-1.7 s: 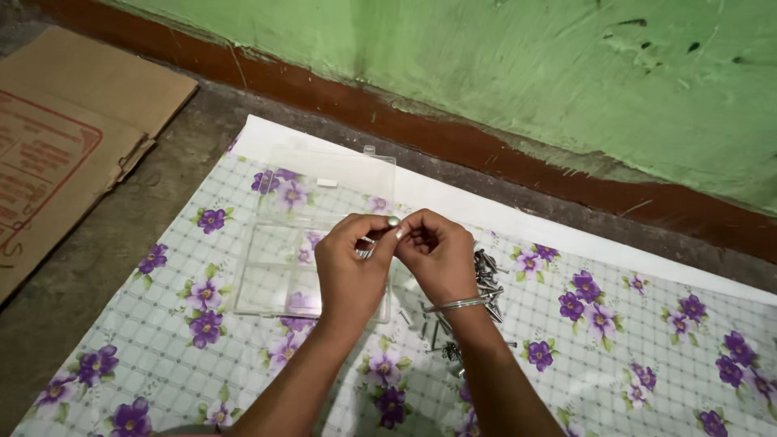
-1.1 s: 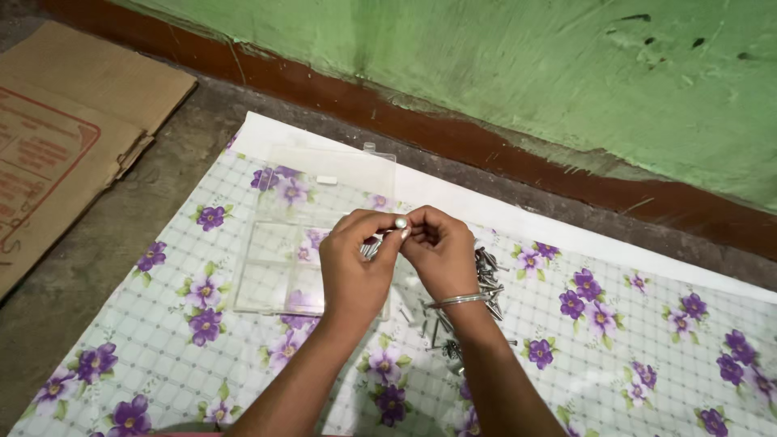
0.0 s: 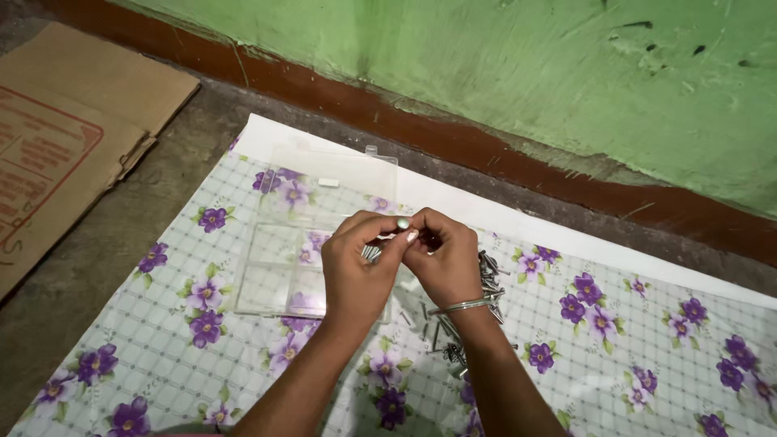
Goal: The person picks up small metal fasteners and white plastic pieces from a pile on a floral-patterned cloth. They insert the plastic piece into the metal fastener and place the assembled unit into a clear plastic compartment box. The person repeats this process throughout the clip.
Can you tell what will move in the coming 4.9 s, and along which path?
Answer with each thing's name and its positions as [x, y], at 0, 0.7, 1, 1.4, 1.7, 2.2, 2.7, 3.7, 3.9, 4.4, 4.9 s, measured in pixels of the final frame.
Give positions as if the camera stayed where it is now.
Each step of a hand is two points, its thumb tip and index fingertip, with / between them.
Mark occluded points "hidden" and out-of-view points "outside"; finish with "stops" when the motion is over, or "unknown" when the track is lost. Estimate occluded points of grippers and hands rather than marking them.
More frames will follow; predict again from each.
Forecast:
left hand: [407, 232]/[404, 224] [404, 238]/[402, 226] [405, 234]/[403, 223] [404, 233]/[400, 219] [403, 233]/[395, 220] [396, 227]/[398, 223] [393, 231]/[403, 220] [382, 234]/[392, 218] [380, 232]/[390, 218] [397, 228]/[397, 220] [404, 235]/[399, 231]
right hand: [402, 240]/[407, 238] [409, 241]/[406, 230] [409, 240]/[410, 237] [399, 243]/[409, 246] [402, 245]/[412, 245] [399, 243]/[415, 242] [429, 221]/[430, 218] [411, 233]/[410, 227] [412, 234]/[411, 228] [401, 243]/[397, 234] [403, 246]/[399, 237]

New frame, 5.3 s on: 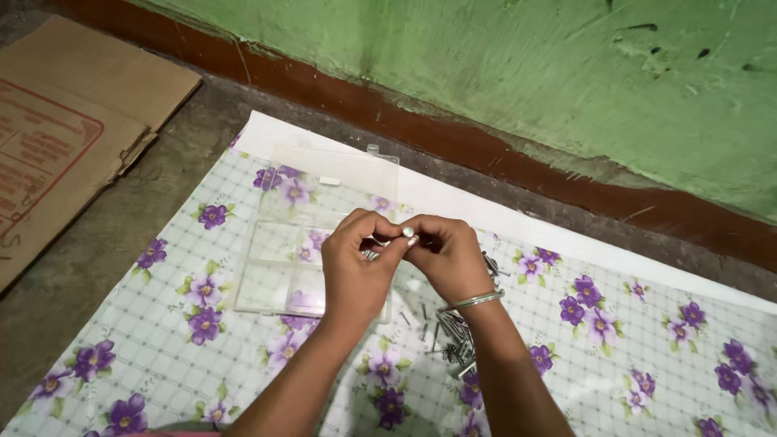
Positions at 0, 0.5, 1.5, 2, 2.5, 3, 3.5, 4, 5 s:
silver metal screw: [408, 232] [405, 233] [407, 235] [405, 230] [400, 222] [393, 219] stops
left hand: [404, 238]/[395, 236] [406, 237]/[392, 239] [406, 239]/[392, 239] [408, 236]/[397, 236] [407, 230]/[400, 230] [405, 229]/[394, 235] [396, 224]/[395, 231] [395, 226]/[400, 218] [389, 230]/[396, 225]
right hand: [401, 248]/[396, 235] [402, 250]/[398, 239] [400, 249]/[397, 240] [404, 246]/[408, 243] [397, 245]/[409, 247] [398, 243]/[416, 246] [398, 241]/[409, 240] [399, 241]/[409, 226] [405, 224]/[405, 218]

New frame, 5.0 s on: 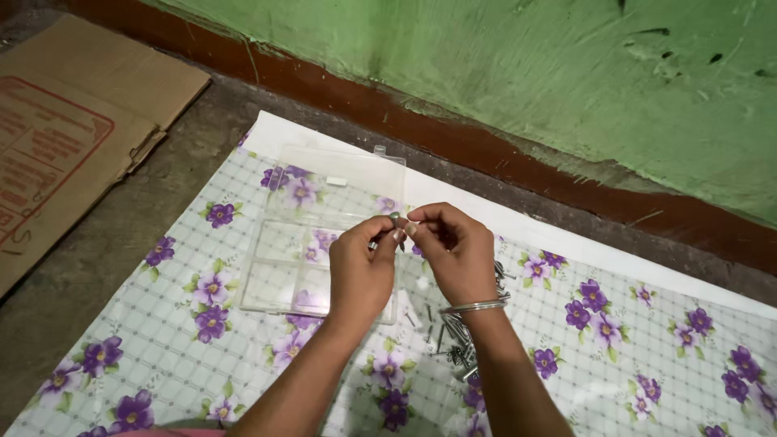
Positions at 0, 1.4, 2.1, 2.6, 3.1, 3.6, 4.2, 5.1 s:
silver metal screw: [399, 218] [395, 236] [403, 224] [382, 240] hidden hidden hidden hidden
left hand: [396, 231]/[403, 225] [383, 234]/[385, 234] [391, 235]/[394, 204] [360, 263]/[356, 214] [364, 279]/[357, 230] [433, 320]/[426, 307] [427, 321]/[428, 323] [394, 225]/[393, 219]
right hand: [412, 225]/[412, 218] [401, 242]/[403, 232] [404, 241]/[411, 205] [382, 245]/[384, 231] [377, 247]/[373, 237] [436, 310]/[436, 313] [439, 324]/[445, 326] [402, 234]/[400, 230]

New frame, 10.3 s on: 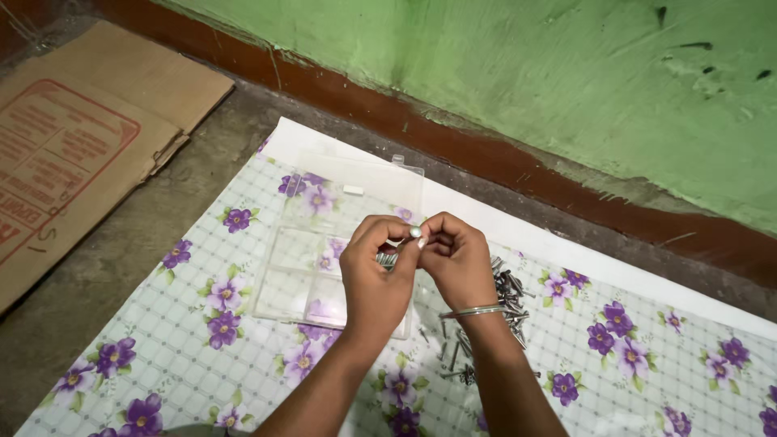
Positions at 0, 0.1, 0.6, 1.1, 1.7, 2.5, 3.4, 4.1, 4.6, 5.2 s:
left hand: [416, 239]/[413, 236] [416, 239]/[413, 235] [415, 240]/[413, 234] [413, 234]/[411, 224] [399, 227]/[399, 234] [397, 237]/[413, 228] [395, 238]/[406, 225] [406, 237]/[395, 208] [414, 238]/[402, 210] [397, 227]/[400, 217]
right hand: [415, 250]/[419, 241] [415, 250]/[420, 241] [418, 249]/[417, 236] [414, 244]/[419, 238] [415, 239]/[420, 234] [424, 232]/[423, 221] [427, 232]/[426, 220] [412, 243]/[416, 239] [416, 243]/[417, 239] [417, 234]/[425, 229]

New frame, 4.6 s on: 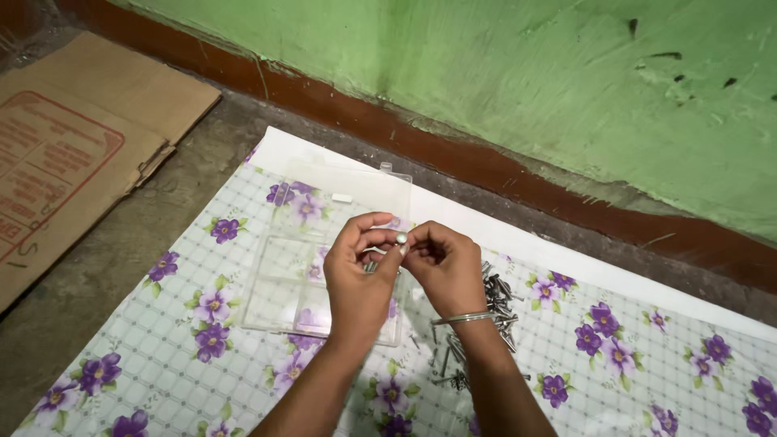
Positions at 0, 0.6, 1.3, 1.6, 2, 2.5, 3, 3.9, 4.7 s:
left hand: [402, 246]/[390, 219] [385, 236]/[389, 226] [387, 241]/[391, 230] [383, 241]/[392, 225] [385, 242]/[392, 229] [382, 241]/[390, 229] [387, 244]/[390, 228] [382, 242]/[385, 228] [393, 243]/[384, 217]
right hand: [405, 251]/[406, 248] [405, 242]/[413, 237] [410, 245]/[403, 236] [411, 243]/[404, 238] [411, 239]/[409, 230] [411, 241]/[411, 231] [409, 241]/[410, 233] [408, 243]/[410, 237] [400, 249]/[403, 242]

